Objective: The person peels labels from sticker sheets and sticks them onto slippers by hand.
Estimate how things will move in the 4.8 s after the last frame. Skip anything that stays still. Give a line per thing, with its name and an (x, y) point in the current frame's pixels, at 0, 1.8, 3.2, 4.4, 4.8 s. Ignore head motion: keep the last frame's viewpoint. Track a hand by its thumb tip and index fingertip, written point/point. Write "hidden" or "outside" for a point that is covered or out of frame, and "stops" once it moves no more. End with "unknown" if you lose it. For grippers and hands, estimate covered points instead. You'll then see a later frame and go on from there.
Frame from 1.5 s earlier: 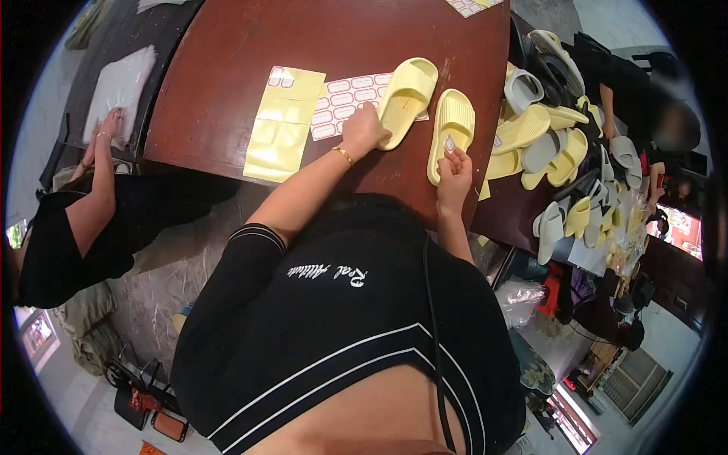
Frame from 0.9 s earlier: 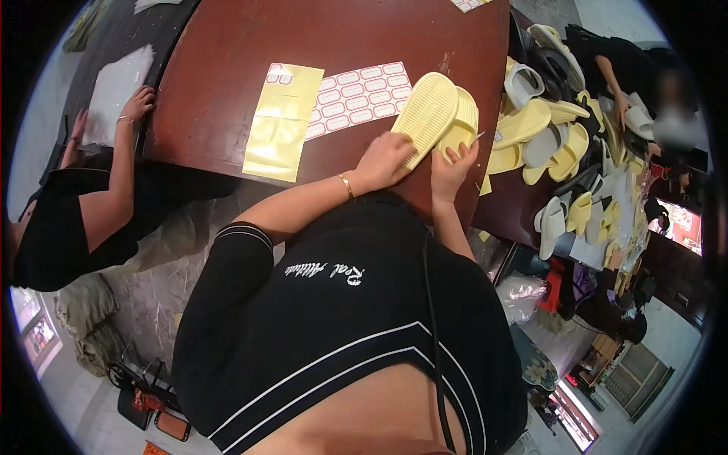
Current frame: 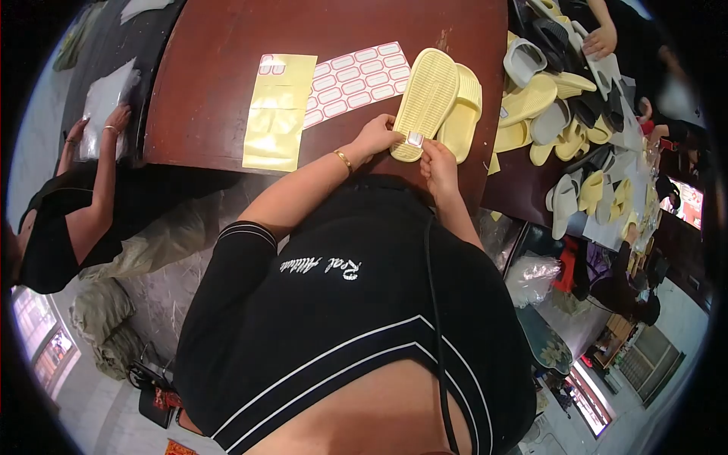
yellow slipper: (425, 102) (429, 103) (445, 118) (256, 43) (185, 87)
yellow slipper: (461, 111) (461, 111) (468, 131) (279, 70) (215, 86)
left hand: (404, 137)/(398, 125) (408, 135)/(395, 129) (402, 125)/(398, 111) (255, 64)/(246, 68) (200, 81)/(183, 82)
right hand: (424, 141)/(421, 143) (416, 152)/(417, 139) (439, 162)/(475, 159) (478, 161)/(482, 156) (512, 126)/(516, 118)

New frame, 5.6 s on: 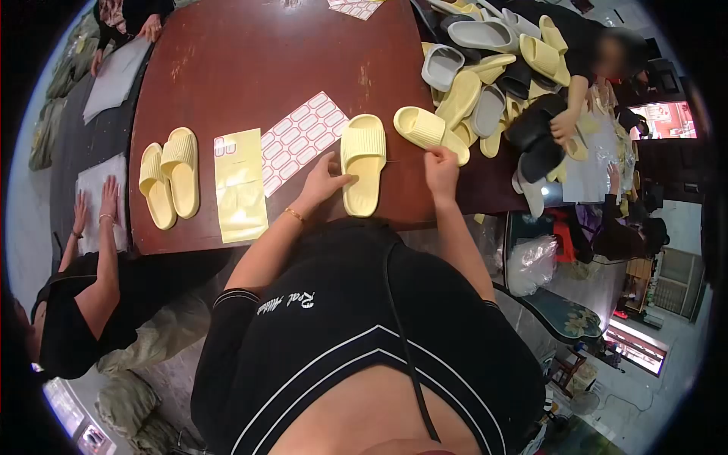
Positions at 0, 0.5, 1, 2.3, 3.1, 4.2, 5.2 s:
yellow slipper: (363, 163) (360, 165) (385, 165) (375, 159) stops
yellow slipper: (431, 134) (405, 162) (416, 145) (413, 153) stops
yellow sticker backing sheet: (240, 185) (240, 185) (240, 185) (303, 188) (322, 194) (325, 197) (331, 196)
left hand: (349, 177)/(332, 153) (353, 179)/(341, 160) (298, 159)/(289, 147) (300, 171)/(304, 157) (328, 174)/(323, 172) stops
right hand: (425, 155)/(426, 149) (386, 171)/(398, 166) (409, 155)/(413, 155) (336, 177)/(335, 168) stops

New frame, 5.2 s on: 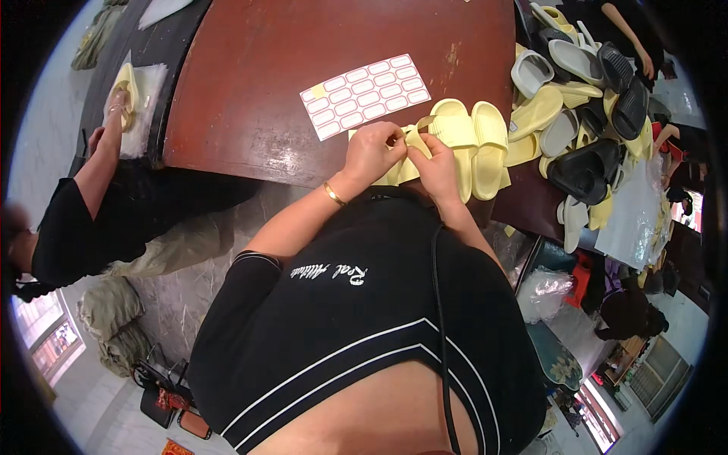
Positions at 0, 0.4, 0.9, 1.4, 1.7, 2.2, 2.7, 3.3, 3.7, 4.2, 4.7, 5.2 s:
yellow sticker backing sheet: (396, 163) (390, 162) (385, 157) (384, 160) (386, 158) (315, 116) (309, 119) stops
small red-bordered white label: hidden (404, 127) (401, 134) (411, 134) (416, 135) (481, 126) (462, 122) (506, 140) (481, 163) (441, 172) stops
left hand: (401, 140)/(398, 137) (395, 137)/(395, 137) (394, 135)/(395, 136) (404, 138)/(401, 139) (401, 131)/(402, 134) (297, 86)/(300, 80) (375, 124)/(373, 114) (450, 161)/(455, 156) (441, 162)/(446, 152) (439, 160)/(444, 156) stops
right hand: (410, 147)/(409, 139) (416, 148)/(412, 137) (433, 140)/(443, 123) (412, 143)/(422, 135) (419, 141)/(423, 137) (452, 156)/(481, 132) (441, 152)/(468, 129) (492, 144)/(502, 134) (484, 171)/(483, 171) (447, 175)/(444, 178) stops

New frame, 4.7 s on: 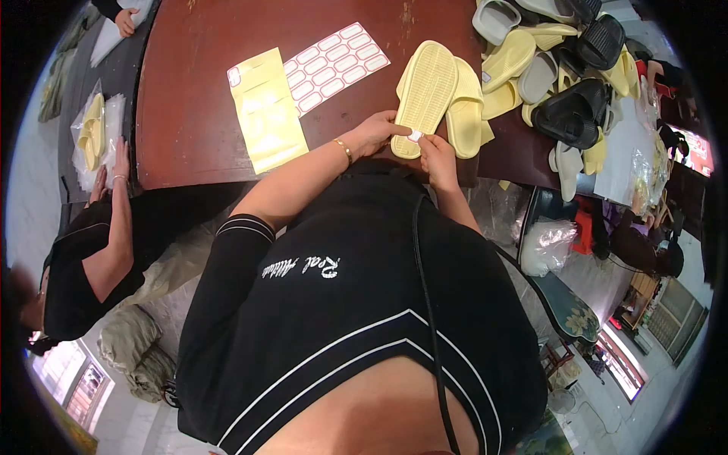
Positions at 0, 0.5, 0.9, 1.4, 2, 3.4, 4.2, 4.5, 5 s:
yellow slipper: (424, 99) (425, 99) (426, 98) (425, 99) (426, 98) (427, 87) (449, 94) (458, 100) (457, 99)
yellow slipper: (464, 108) (464, 108) (464, 108) (464, 108) (464, 108) (464, 108) (418, 115) (418, 120) (393, 83)
small red-bordered white label: (415, 135) (415, 134) (414, 133) (414, 134) (414, 134) (423, 119) (447, 134) (447, 138) (445, 128)
left hand: (411, 129)/(414, 122) (411, 130)/(413, 124) (411, 130)/(413, 124) (411, 130)/(413, 124) (411, 130)/(413, 124) (412, 107)/(425, 105) (418, 111)/(409, 104) (411, 127)/(403, 115) (384, 107)/(382, 93)
right hand: (419, 138)/(417, 141) (420, 135)/(417, 139) (419, 136)/(420, 138) (421, 137)/(425, 142) (423, 133)/(428, 141) (438, 126)/(441, 114) (451, 132)/(443, 121) (452, 134)/(444, 122) (446, 127)/(461, 116)

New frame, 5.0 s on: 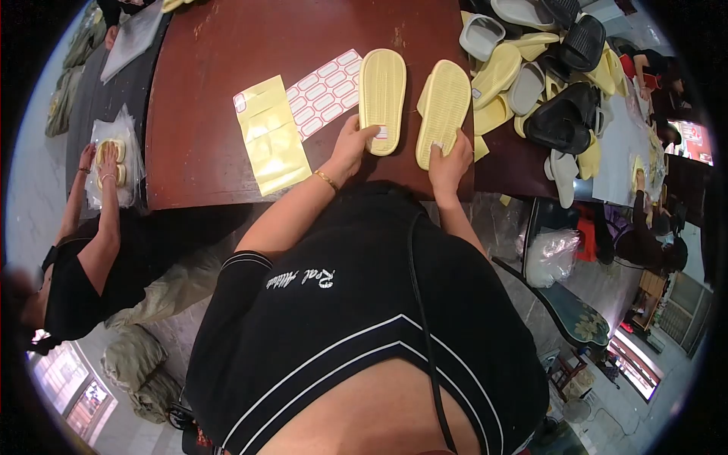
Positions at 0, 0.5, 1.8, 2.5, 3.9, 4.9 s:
yellow slipper: (381, 101) (399, 104) (401, 110) (398, 114) (405, 109) (407, 108)
small white sticker: (381, 132) (392, 140) (391, 144) (392, 147) (400, 145) (400, 144)
left hand: (378, 127)/(376, 115) (385, 143)/(389, 118) (388, 144)/(389, 112) (387, 147)/(392, 118) (393, 149)/(392, 116) (393, 150)/(392, 116)
right hand: (437, 143)/(451, 132) (396, 141)/(396, 133) (393, 141)/(397, 135) (401, 147)/(403, 137) (406, 141)/(409, 138) (408, 139)/(411, 138)

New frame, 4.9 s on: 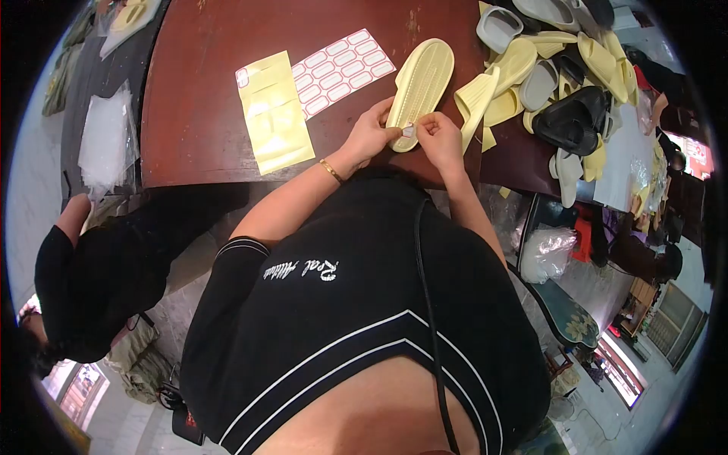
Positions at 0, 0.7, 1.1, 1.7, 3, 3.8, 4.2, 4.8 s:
yellow slipper: (420, 93) (426, 96) (428, 97) hidden (410, 104) stops
small white sticker: (408, 130) (408, 135) (410, 136) (407, 137) (513, 163) hidden hidden hidden
right hand: (417, 125)/(420, 124) (416, 129)/(421, 128) (417, 135)/(421, 134) (412, 133)/(416, 129) (518, 155)/(516, 156) (520, 182)/(517, 182) (527, 152)/(533, 149) (519, 136)/(523, 132)

